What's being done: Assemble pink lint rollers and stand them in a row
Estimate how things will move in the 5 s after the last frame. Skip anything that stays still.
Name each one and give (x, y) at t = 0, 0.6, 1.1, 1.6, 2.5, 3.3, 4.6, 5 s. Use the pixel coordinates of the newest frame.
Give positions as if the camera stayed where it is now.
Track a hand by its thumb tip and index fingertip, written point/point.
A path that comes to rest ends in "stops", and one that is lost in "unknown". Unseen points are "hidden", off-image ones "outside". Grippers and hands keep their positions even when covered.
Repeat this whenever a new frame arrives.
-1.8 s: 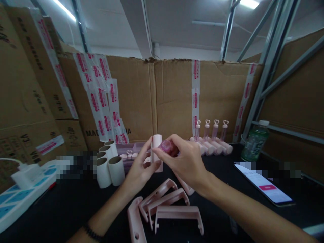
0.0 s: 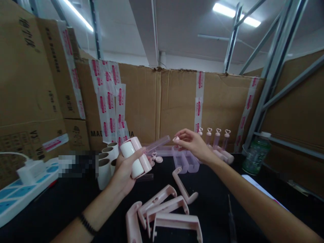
pink lint roller head with white roll: (136, 158) (146, 163) (146, 164) (147, 164) (147, 162) (147, 163) hidden (154, 156)
translucent purple handle tube: (157, 144) (169, 155) (169, 156) (171, 157) (173, 159) (173, 157) (145, 149) (131, 149)
pink heart-loop cap: (177, 140) (187, 152) (188, 152) (190, 154) (191, 155) (191, 152) (126, 144) (113, 142)
left hand: (147, 150)/(141, 148) (158, 159)/(150, 153) (159, 160)/(149, 152) (161, 161)/(149, 151) (164, 161)/(149, 148) (164, 162)/(150, 148) unknown
right hand: (174, 142)/(174, 140) (185, 156)/(188, 149) (187, 152)/(183, 151) (188, 154)/(187, 156) (188, 155)/(188, 156) (189, 152)/(186, 152) (141, 150)/(145, 139) (196, 170)/(194, 165)

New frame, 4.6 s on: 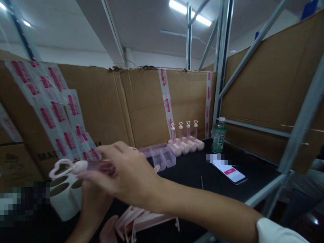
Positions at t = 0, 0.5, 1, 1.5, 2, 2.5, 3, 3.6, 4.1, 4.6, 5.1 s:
pink lint roller head with white roll: hidden (122, 167) (130, 170) (131, 175) (131, 164) (136, 164) (138, 164) (140, 169) (134, 190) (180, 164) (172, 158)
translucent purple handle tube: (100, 166) (92, 167) (103, 165) (104, 168) (99, 170) (105, 170) (106, 170) (112, 168) (125, 159) (179, 146) (171, 144)
pink heart-loop cap: (70, 168) (64, 165) (81, 161) (86, 166) (73, 178) (75, 180) (77, 179) (85, 172) (118, 141) (180, 133) (170, 133)
translucent purple roller cover: hidden (170, 160) (173, 152) (175, 144) (160, 145) (152, 160) (153, 161) (146, 169) (135, 196) (178, 167) (171, 161)
right hand: (92, 169)/(101, 154) (172, 167)/(170, 162) unknown

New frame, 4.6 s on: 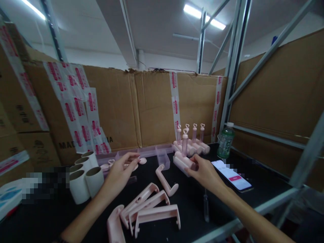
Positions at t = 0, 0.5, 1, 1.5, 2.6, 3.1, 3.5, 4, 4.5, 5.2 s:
pink lint roller head with white roll: (184, 164) (176, 158) stops
translucent purple handle tube: (185, 146) (176, 144) stops
pink heart-loop cap: (186, 134) (177, 133) stops
translucent purple roller cover: (182, 167) (175, 161) (173, 162) hidden hidden (175, 162) stops
white adhesive roll: (95, 182) (95, 182) (95, 182) hidden (115, 156) (122, 156) (122, 167) (125, 172) stops
round pink end plug: hidden hidden hidden hidden (142, 150) (135, 156) (125, 179) (125, 190) stops
left hand: (141, 158)/(141, 156) (140, 168)/(143, 166) (127, 166)/(127, 163) (107, 174)/(105, 167) (109, 147)/(105, 145) (113, 151)/(117, 149) (119, 154)/(122, 152) (124, 158)/(127, 154) (126, 159)/(129, 153) (126, 158)/(127, 151)
right hand: (187, 168)/(191, 165) (177, 163)/(181, 157) (180, 158)/(184, 158) (145, 163)/(148, 160) (143, 149)/(141, 148) (140, 156)/(136, 152) (128, 181)/(122, 155) (129, 191)/(123, 151) (124, 196)/(125, 151) (123, 201)/(120, 154)

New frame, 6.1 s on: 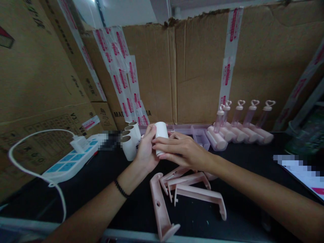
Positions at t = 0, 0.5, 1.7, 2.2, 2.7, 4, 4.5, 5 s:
round pink end plug: hidden hidden hidden hidden hidden hidden (179, 137) (173, 125)
left hand: (159, 126)/(160, 127) (154, 126)/(158, 127) (151, 128)/(151, 129) (156, 127)/(166, 123) unknown
right hand: (163, 158)/(152, 151) (161, 159)/(148, 154) (159, 160)/(148, 160) (161, 158)/(148, 155) (163, 150)/(154, 130) unknown

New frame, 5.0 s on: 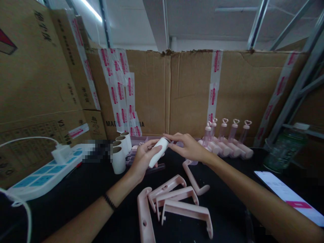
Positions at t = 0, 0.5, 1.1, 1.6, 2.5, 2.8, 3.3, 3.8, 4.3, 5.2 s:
white adhesive roll: (158, 152) (158, 150) (159, 153) (159, 153) (153, 148) (154, 146) (154, 148) (158, 149) (162, 150) (159, 152)
pink U-shaped roller frame: (193, 180) (193, 180) (193, 180) (193, 180) (193, 180) (193, 180) (198, 177) (183, 143) (175, 147) (166, 160)
left hand: (163, 146)/(163, 141) (165, 147)/(163, 140) (162, 146)/(160, 142) (160, 145)/(161, 142) (154, 140)/(158, 131) (152, 139)/(155, 130) (151, 141)/(146, 138) (155, 143)/(148, 140) (161, 144)/(154, 141) (162, 144)/(160, 135)
right hand: (169, 145)/(161, 138) (165, 143)/(160, 136) (168, 139)/(166, 132) (169, 139)/(166, 133) (165, 142)/(157, 132) (179, 141)/(181, 147) (188, 170)/(189, 168) (175, 132)/(172, 134) (171, 132)/(168, 140) (169, 135)/(166, 140)

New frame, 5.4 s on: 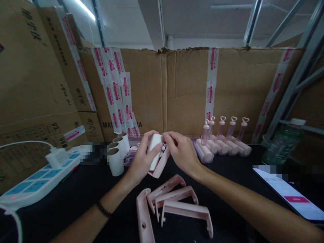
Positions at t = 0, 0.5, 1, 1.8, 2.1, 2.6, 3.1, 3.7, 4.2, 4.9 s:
white adhesive roll: (154, 152) (156, 150) (157, 152) (162, 160) (162, 160) (148, 149) (145, 150) (137, 147) stops
pink U-shaped roller frame: (163, 162) (162, 161) (162, 163) (168, 166) (168, 167) (156, 150) (152, 150) (141, 147) stops
translucent purple handle tube: (155, 169) (155, 169) (155, 169) (155, 169) (155, 169) (155, 169) (156, 168) (166, 138) stops
left hand: (162, 145)/(158, 135) (164, 146)/(162, 135) (166, 148)/(165, 137) (170, 154)/(165, 137) (171, 155)/(168, 137) (147, 139)/(159, 138) (151, 140)/(156, 139) (146, 140)/(144, 140) (146, 140)/(145, 141) (148, 139)/(147, 139)
right hand: (165, 136)/(162, 142) (168, 134)/(166, 143) (168, 134)/(165, 142) (176, 129)/(162, 135) (174, 128)/(162, 137) (176, 137)/(177, 142) (163, 172)/(157, 166) (173, 139)/(172, 135) (171, 141)/(169, 136) (171, 138)/(171, 138)

